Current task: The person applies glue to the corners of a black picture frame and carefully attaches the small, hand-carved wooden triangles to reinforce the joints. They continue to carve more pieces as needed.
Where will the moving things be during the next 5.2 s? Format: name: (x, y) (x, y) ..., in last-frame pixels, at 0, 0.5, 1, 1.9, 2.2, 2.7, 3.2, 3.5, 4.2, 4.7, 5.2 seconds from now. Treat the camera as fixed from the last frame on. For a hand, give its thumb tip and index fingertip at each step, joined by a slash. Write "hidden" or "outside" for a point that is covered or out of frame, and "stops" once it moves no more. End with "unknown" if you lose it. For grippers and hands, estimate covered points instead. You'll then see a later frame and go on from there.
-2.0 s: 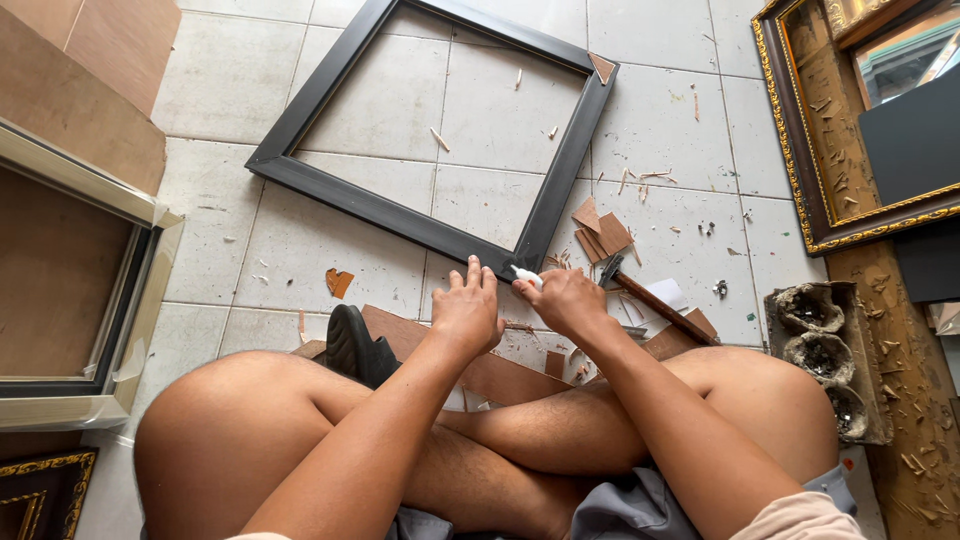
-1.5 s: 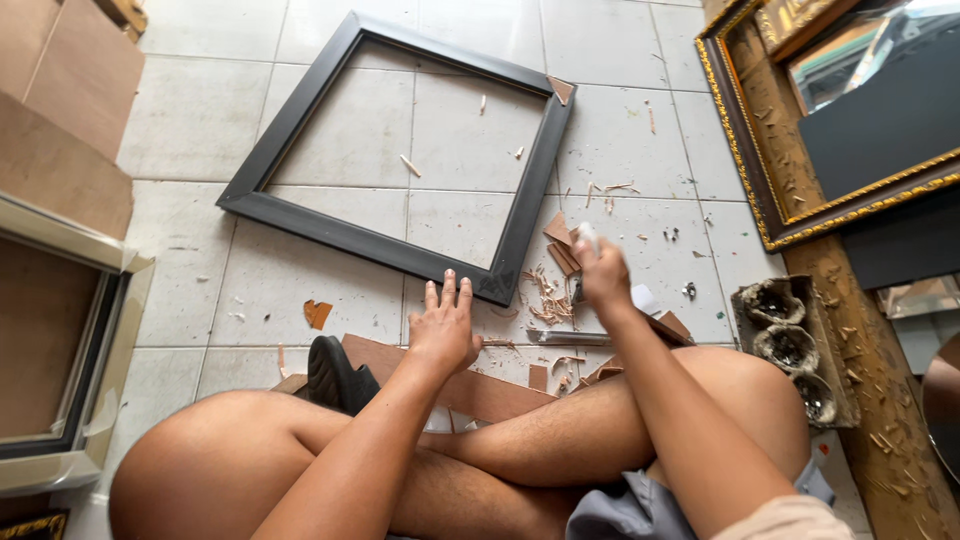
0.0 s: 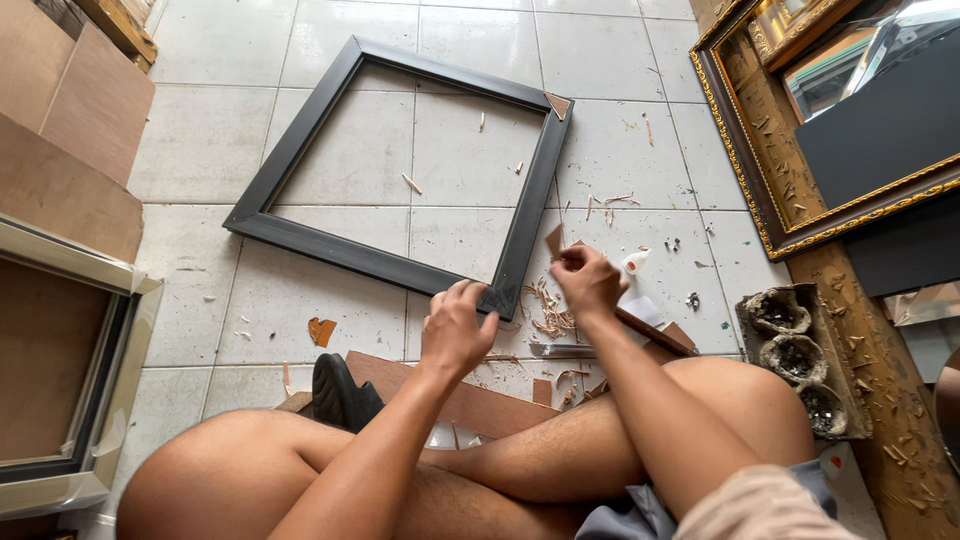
small white glue bottle: (834, 462) (834, 462) (834, 462) (834, 462) (834, 462) (834, 462) (845, 462) (823, 484) (597, 304) (519, 256) (647, 263)
small wooden triangle: (555, 240) (500, 300) (498, 300) (492, 300) (493, 298) (502, 301) stops
left hand: (495, 318)/(486, 289) (497, 300)/(505, 291) (463, 284)/(444, 272) (483, 361)/(491, 307) (486, 359)/(491, 306) (507, 368)/(501, 307) (749, 458)/(779, 411) (727, 451)/(752, 414) (545, 363)/(567, 278) (436, 298)/(455, 261) (504, 348)/(498, 300)
right hand: (560, 263)/(562, 257) (505, 302)/(506, 299) (503, 308)/(504, 313) (505, 340)/(503, 301) (515, 350)/(502, 300) (595, 322)/(589, 298) (854, 461)/(866, 464) (829, 474)/(838, 478) (659, 288)/(631, 259) (531, 233)/(541, 216) (657, 259)/(668, 247)

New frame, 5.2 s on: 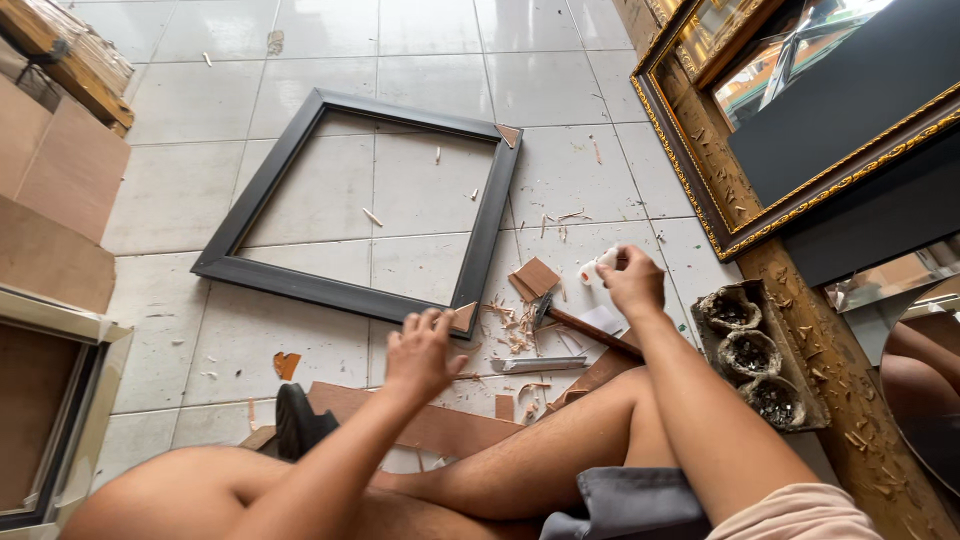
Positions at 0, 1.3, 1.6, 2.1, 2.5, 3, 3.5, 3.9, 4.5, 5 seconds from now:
black picture frame: (367, 210) (341, 184) (350, 197) (331, 203) (331, 203) (331, 203) (333, 194) (319, 180) stops
small white glue bottle: (597, 268) (498, 308) (509, 331) (488, 321) stops
small wooden triangle: (463, 316) hidden (306, 89) (287, 95) (287, 95) (287, 95) (284, 90) (277, 87) (265, 83) (265, 83)
small brown plywood piece: (537, 276) (537, 276) (537, 276) (537, 276) (537, 276) (523, 287) (517, 282) (469, 325) (379, 305) (451, 337)
silver utility knife: (538, 363) (538, 363) (538, 363) (538, 363) (538, 363) (538, 363) (538, 363) (538, 363) (483, 350) (475, 304)
left hand: (462, 361)/(454, 315) (438, 325)/(420, 266) (435, 314)/(422, 288) (485, 434)/(500, 405) (476, 413)/(481, 403) (455, 366)/(451, 357) (454, 357)/(439, 322) (460, 318)/(456, 306) (358, 314)/(367, 301) (423, 334)/(429, 319)
right hand: (604, 264)/(614, 252) (493, 319)/(492, 308) (511, 348)/(505, 333) (552, 321)/(538, 304) (559, 299)/(570, 292) (537, 294)/(537, 272) (517, 300)/(528, 273) (464, 314)/(463, 306) (493, 369)/(492, 359) (470, 318)/(462, 310)

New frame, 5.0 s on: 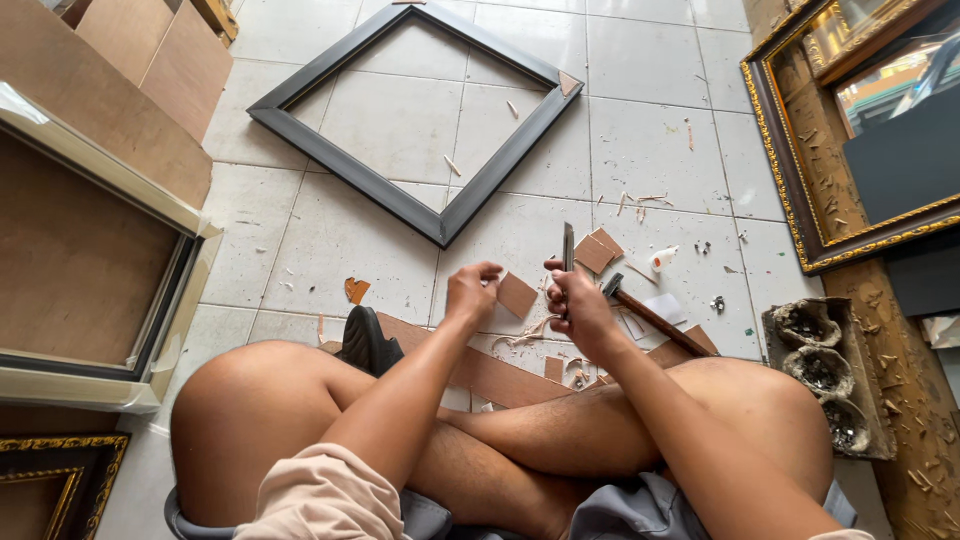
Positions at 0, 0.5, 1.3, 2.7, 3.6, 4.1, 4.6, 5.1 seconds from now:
small brown plywood piece: (516, 294) (500, 283) (491, 281) (512, 288) (510, 281) (500, 276) (512, 280) (537, 286)
silver utility knife: (567, 261) (527, 278) (496, 276) (518, 294) (528, 275) (508, 265) (535, 309) (575, 356)
left hand: (495, 284)/(503, 271) (482, 301)/(487, 297) (493, 292)/(486, 294) (493, 296)/(492, 296) (493, 298)/(498, 292) (500, 286)/(496, 289) (502, 288)/(496, 290) (525, 263)/(534, 269)
right hand: (555, 274)/(546, 266) (530, 290)/(523, 290) (509, 288)/(511, 291) (524, 309)/(527, 323) (531, 288)/(533, 298) (516, 278)/(520, 288) (540, 321)/(543, 338) (545, 289)/(566, 271)

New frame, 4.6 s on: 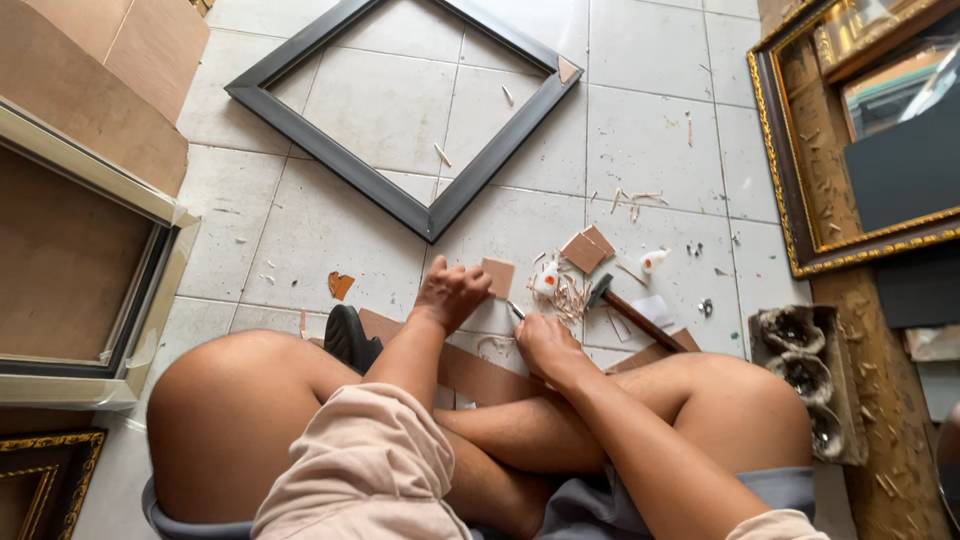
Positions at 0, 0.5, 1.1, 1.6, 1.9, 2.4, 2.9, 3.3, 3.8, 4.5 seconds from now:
small brown plywood piece: (497, 278) (521, 290) (535, 310) (516, 289) (503, 299) (486, 288) (490, 290) (503, 299) (500, 300) (487, 299)
silver utility knife: (518, 312) (556, 368) (556, 368) (556, 368) (544, 351) (527, 309) (515, 305) (522, 309) (516, 293) (516, 325)
left hand: (486, 287)/(479, 289) (509, 265)/(518, 270) (526, 304)/(529, 299) (514, 291)/(514, 280) (496, 299)/(495, 287) (485, 296)/(483, 296) (486, 302)/(486, 298) (513, 293)/(520, 291) (492, 291)/(500, 311) (478, 297)/(485, 307)
right hand: (523, 322)/(526, 337) (528, 295)/(551, 274) (548, 311)/(542, 303) (554, 288)/(560, 281) (551, 374)/(564, 351) (542, 324)/(538, 315) (528, 321)/(532, 327) (520, 301)/(515, 323) (524, 300)/(517, 319) (532, 338)/(538, 345)

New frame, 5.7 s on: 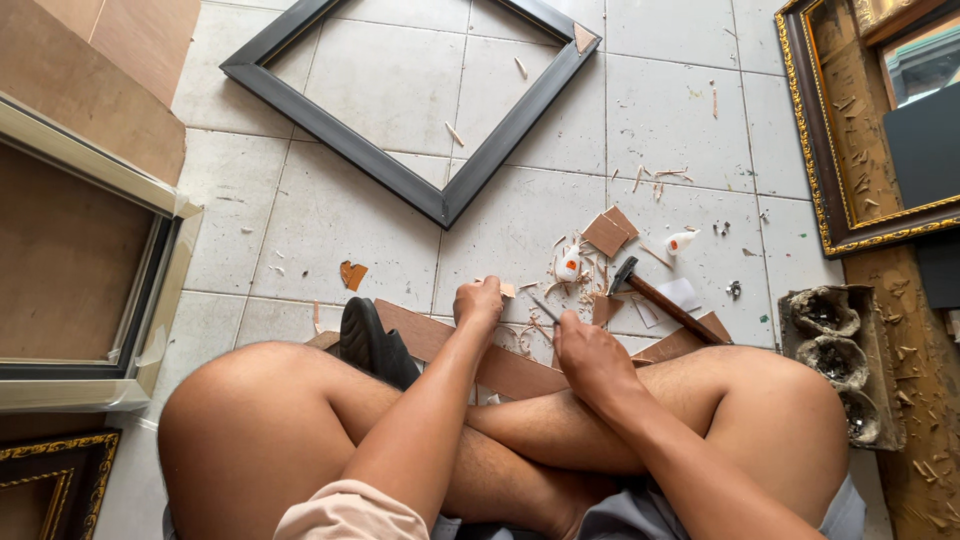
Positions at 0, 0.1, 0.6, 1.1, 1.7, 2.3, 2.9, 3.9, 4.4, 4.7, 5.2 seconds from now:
black picture frame: (415, 78) (415, 78) (415, 78) (415, 78) (415, 78) (415, 78) (415, 78) (415, 78) (416, 66) (429, 91) (430, 109)
small white glue bottle: (678, 241) (678, 241) (678, 241) (678, 241) (678, 241) (678, 241) (678, 241) (678, 241) (685, 242) (703, 224) (540, 240)
small brown plywood piece: (506, 288) (506, 288) (506, 288) (503, 286) (515, 286) (502, 285) (501, 284) (505, 284) (469, 199) (508, 260) (470, 288)
silver utility knife: (545, 309) (536, 311) (533, 312) (535, 296) (554, 281) (540, 313) (535, 314) (536, 306) (562, 330) stops
left hand: (494, 285)/(504, 299) (492, 283)/(500, 295) (495, 283)/(494, 294) (494, 282)/(503, 296) (521, 293)/(519, 304) (492, 279)/(498, 293) (492, 282)/(497, 294) (500, 283)/(505, 294) (472, 210)/(466, 212) (507, 267)/(500, 268) (462, 299)/(451, 302)
right hand: (557, 330)/(565, 340) (549, 333)/(560, 341) (547, 328)/(555, 337) (545, 318)/(550, 328) (559, 298)/(556, 326) (550, 327)/(565, 340) (546, 327)/(560, 343) (544, 318)/(556, 333) (680, 241)/(734, 237) (693, 216)/(697, 222) (533, 249)/(544, 247)

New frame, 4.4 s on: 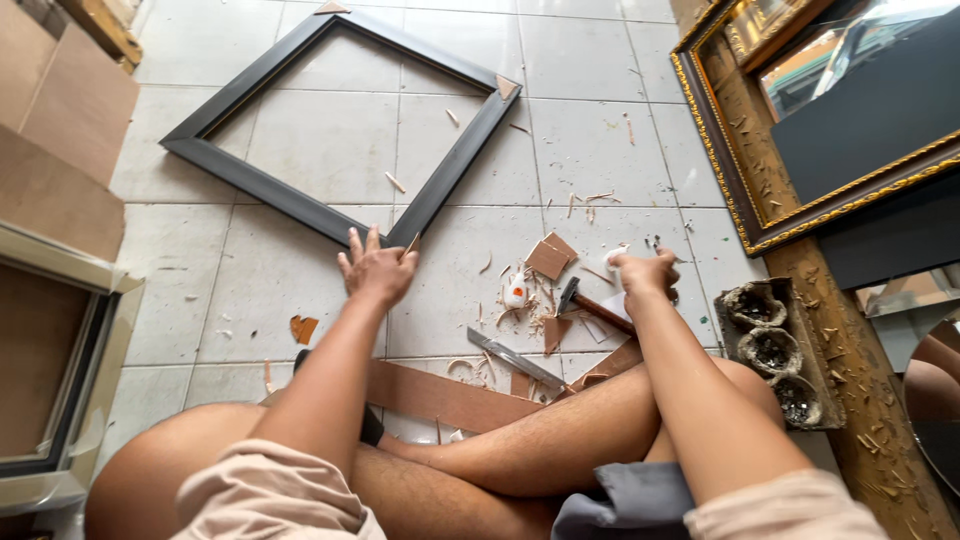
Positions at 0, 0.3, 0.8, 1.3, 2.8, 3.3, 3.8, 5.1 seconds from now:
black picture frame: (350, 129) (364, 150) (368, 167) stops
small white glue bottle: (617, 261) (631, 242) (479, 274) (469, 264) (471, 260) (473, 260) (450, 270) (445, 273)
small wooden triangle: (331, 8) (334, 17) (307, 47) hidden hidden hidden hidden hidden
small brown plywood piece: (411, 245) (454, 297) (418, 328) (434, 317) (434, 308) (430, 306) (423, 312) hidden
left hand: (414, 254)/(410, 257) (453, 304)/(448, 306) (411, 340)/(401, 345) (430, 321)/(418, 315) (432, 315)/(417, 306) (426, 312)/(412, 311) (409, 316)/(404, 320) (401, 306)/(393, 312)
right hand: (611, 260)/(658, 251) (620, 236)/(625, 241) (471, 284)/(483, 281) (453, 274)/(474, 280) (451, 267)/(470, 280) (446, 261)/(476, 280) (432, 271)/(459, 292) (430, 272)/(452, 293)

